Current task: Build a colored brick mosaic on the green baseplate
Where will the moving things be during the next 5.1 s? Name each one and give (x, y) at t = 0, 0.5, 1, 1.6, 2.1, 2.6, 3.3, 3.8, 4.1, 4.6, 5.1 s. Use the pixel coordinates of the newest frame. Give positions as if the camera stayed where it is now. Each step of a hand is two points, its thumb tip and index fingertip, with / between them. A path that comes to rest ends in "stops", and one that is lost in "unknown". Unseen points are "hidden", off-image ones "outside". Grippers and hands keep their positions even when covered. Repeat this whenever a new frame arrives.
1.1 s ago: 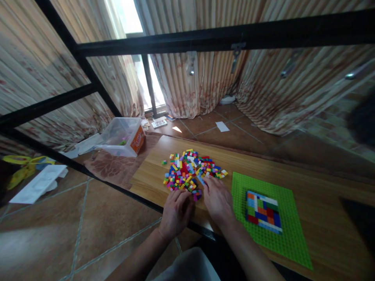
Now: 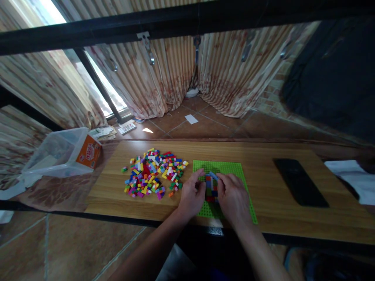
long light blue brick: (214, 176) (208, 179) (209, 179) (208, 181) (208, 180) (208, 180) (209, 184) stops
long light blue brick: hidden hidden hidden hidden hidden hidden hidden hidden hidden (186, 208) (165, 206)
left hand: (203, 184)/(205, 171) (203, 186)/(206, 172) (203, 186)/(206, 172) (202, 185)/(204, 172) (202, 185)/(204, 172) (203, 186)/(204, 172) (190, 203)/(193, 186) (153, 175)/(151, 163) (152, 175)/(152, 162) (189, 219)/(187, 187) (171, 211)/(172, 203)
right hand: (220, 180)/(215, 175) (210, 185)/(209, 176) (211, 185)/(209, 173) (211, 186)/(209, 174) (210, 187)/(210, 175) (210, 187)/(209, 175) (210, 187)/(210, 176) (215, 189)/(216, 179) (219, 192)/(220, 183) (189, 196)/(186, 192) (169, 197)/(166, 196)

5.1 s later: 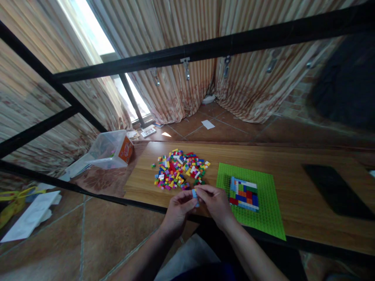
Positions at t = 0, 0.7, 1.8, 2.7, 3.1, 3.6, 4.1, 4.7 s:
long light blue brick: (195, 194) (187, 191) (236, 183) (234, 179) stops
left hand: (199, 200)/(198, 194) (189, 193)/(189, 187) (227, 191)/(224, 179) (231, 199)/(242, 184) (234, 203)/(241, 183) (183, 199)/(188, 186) (166, 175)/(168, 174) (207, 201)/(210, 201)
right hand: (196, 189)/(192, 188) (191, 174)/(185, 171) (238, 189)/(238, 177) (237, 188)/(233, 177) (236, 197)/(242, 176) (242, 196)/(239, 176) (236, 196)/(238, 179) (220, 209)/(215, 196)

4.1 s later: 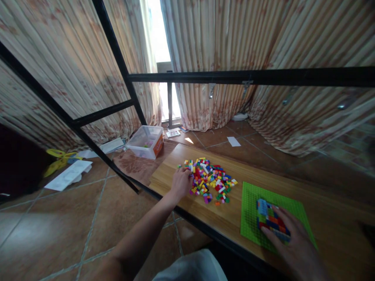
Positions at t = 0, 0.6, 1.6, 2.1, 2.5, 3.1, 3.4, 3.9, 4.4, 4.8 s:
small lavender brick: hidden (235, 214) (271, 201) (268, 202) stops
left hand: (192, 178)/(193, 177) (234, 217)/(237, 218) (255, 208)/(257, 194) (262, 198)/(263, 187) (263, 200)/(263, 189) (254, 200)/(254, 187) (190, 180)/(192, 171) (178, 177)/(181, 173) (183, 181)/(186, 176) (194, 173)/(197, 167)
right hand: (265, 225)/(270, 208) (248, 231)/(243, 216) (272, 203)/(269, 199) (270, 204)/(266, 199) (269, 203)/(265, 200) (271, 209)/(269, 202) (274, 210)/(270, 204) stops

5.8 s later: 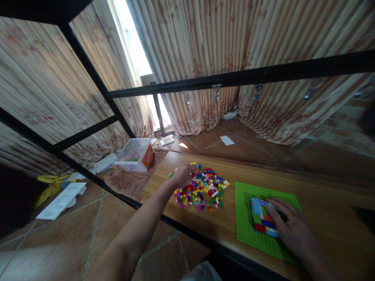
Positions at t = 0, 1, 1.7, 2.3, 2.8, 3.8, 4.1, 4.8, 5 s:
left hand: (188, 177)/(198, 171) (196, 175)/(203, 174) (207, 177)/(206, 186) (193, 174)/(197, 175) (196, 176)/(201, 174) (188, 172)/(189, 171) (201, 175)/(201, 175) (273, 235)/(270, 233) (266, 232)/(263, 228)
right hand: (269, 210)/(266, 203) (269, 208)/(266, 202) (270, 208)/(266, 202) (269, 209)/(266, 202) (270, 209)/(267, 203) (270, 209)/(267, 203) (294, 207)/(285, 200) (268, 240)/(261, 228) (268, 236)/(262, 227)

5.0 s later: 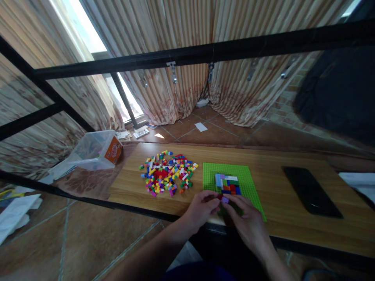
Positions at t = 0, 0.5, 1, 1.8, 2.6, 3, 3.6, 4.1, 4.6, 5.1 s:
small lavender brick: (225, 201) (220, 188) (219, 190) hidden hidden (220, 189) stops
red brick: hidden hidden hidden hidden hidden hidden (207, 202) (229, 197) (231, 175) (227, 176)
left hand: (222, 201)/(221, 198) (217, 200)/(220, 191) (219, 205)/(222, 192) (219, 205)/(221, 192) (168, 202)/(173, 194) (167, 176)/(164, 173) (207, 206)/(208, 198) (217, 204)/(219, 191) (215, 186)/(217, 175) (215, 184)/(219, 174)
right hand: (224, 203)/(222, 197) (222, 192)/(218, 184) (223, 194)/(219, 189) (224, 197)/(218, 190) (222, 202)/(220, 190) (221, 211)/(220, 201) (212, 212)/(208, 199) (231, 203)/(228, 192) (230, 177)/(229, 172) (230, 177)/(226, 176)

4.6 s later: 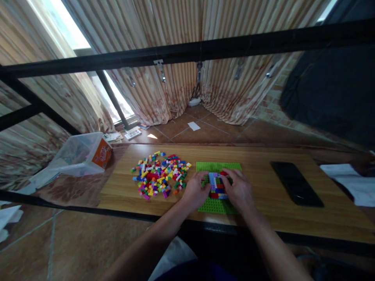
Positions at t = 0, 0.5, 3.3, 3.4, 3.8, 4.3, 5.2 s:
small yellow brick: hidden hidden hidden hidden (158, 175) (218, 207) (217, 178)
left hand: (208, 185)/(210, 174) (209, 183)/(212, 173) (146, 178)/(148, 174) (146, 177)/(149, 174) (157, 180)/(161, 178) (215, 205)/(217, 209) (213, 176)/(215, 174)

